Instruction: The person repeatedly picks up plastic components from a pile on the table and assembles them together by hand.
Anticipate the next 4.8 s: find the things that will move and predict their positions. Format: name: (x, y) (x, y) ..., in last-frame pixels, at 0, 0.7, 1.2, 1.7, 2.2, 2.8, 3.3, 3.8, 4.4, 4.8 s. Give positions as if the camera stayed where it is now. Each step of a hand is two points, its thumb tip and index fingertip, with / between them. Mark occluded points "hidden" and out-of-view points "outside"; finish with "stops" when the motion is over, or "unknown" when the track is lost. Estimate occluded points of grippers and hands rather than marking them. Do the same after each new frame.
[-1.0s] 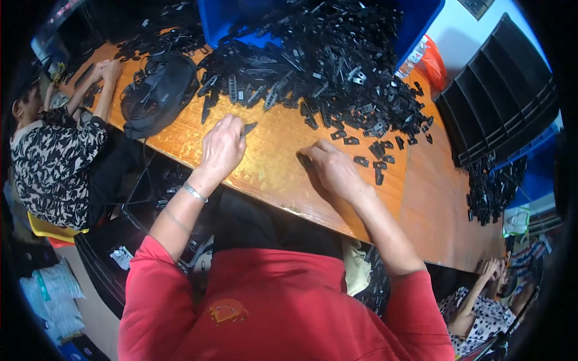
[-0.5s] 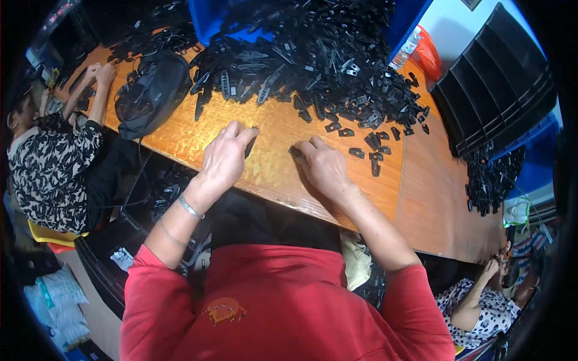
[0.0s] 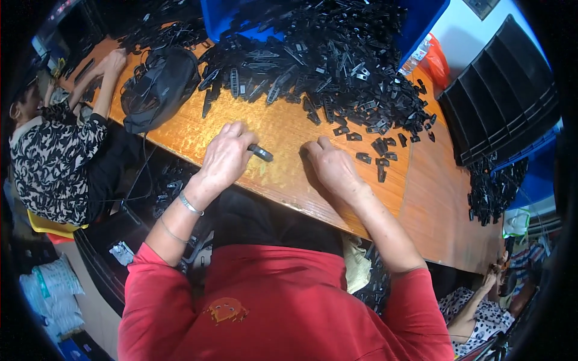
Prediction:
long black plastic clip lever: (259, 152) (251, 151) (245, 154) hidden hidden hidden hidden hidden hidden hidden
small black plastic clip piece: (303, 153) (267, 151) (257, 153) hidden hidden hidden hidden hidden hidden hidden
long black plastic clip lever: hidden hidden hidden hidden (274, 94) (247, 116) (286, 173) (277, 172) (275, 168) (280, 167)
long black plastic clip lever: hidden hidden hidden hidden (294, 105) (282, 150) stops
small black plastic clip piece: (363, 157) (363, 157) (363, 157) (360, 158) (355, 157) (319, 168) (312, 171) (297, 172) (290, 166) (298, 166)
left hand: (246, 153)/(252, 142) (247, 156)/(245, 147) (242, 161)/(240, 153) (243, 119)/(242, 101) (271, 104)/(267, 89) (247, 114)/(251, 105) (278, 178)/(283, 162) (267, 176)/(267, 167) (274, 172)/(270, 166) (273, 172)/(270, 166)
right hand: (310, 159)/(311, 151) (271, 154)/(273, 145) (260, 159)/(266, 155) (359, 161)/(359, 151) (355, 165)/(358, 155) (315, 173)/(319, 165) (317, 178)/(319, 170) (301, 181)/(302, 169) (295, 167)/(299, 156) (303, 173)/(305, 164)

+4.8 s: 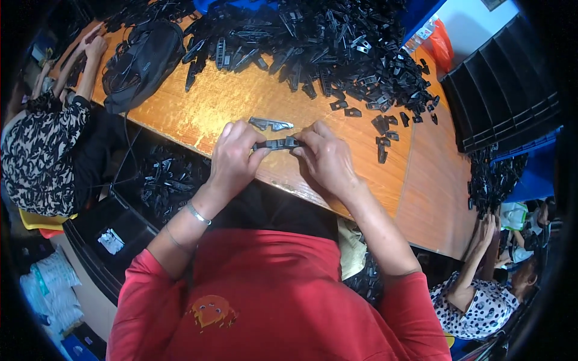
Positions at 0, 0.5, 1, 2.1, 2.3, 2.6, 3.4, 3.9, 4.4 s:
long black plastic clip lever: (271, 124) (271, 124) (271, 124) (272, 106) (273, 122) (274, 120) (269, 132) hidden hidden
small black plastic clip piece: (352, 112) (352, 112) (352, 112) (341, 127) (329, 124) (312, 128) (285, 133) hidden hidden
left hand: (263, 150)/(259, 143) (266, 150)/(262, 142) (160, 174)/(162, 159) (273, 122)/(270, 106) (282, 133)/(273, 118) (283, 134)/(273, 117) (265, 140)/(262, 132) (184, 139)/(188, 128) (285, 78)/(294, 72)
right hand: (296, 151)/(299, 141) (290, 148)/(286, 139) (354, 127)/(358, 116) (343, 134)/(346, 127) (327, 134)/(336, 125) (309, 137)/(316, 127) (287, 142)/(287, 130) (321, 124)/(321, 116) (335, 124)/(336, 121)

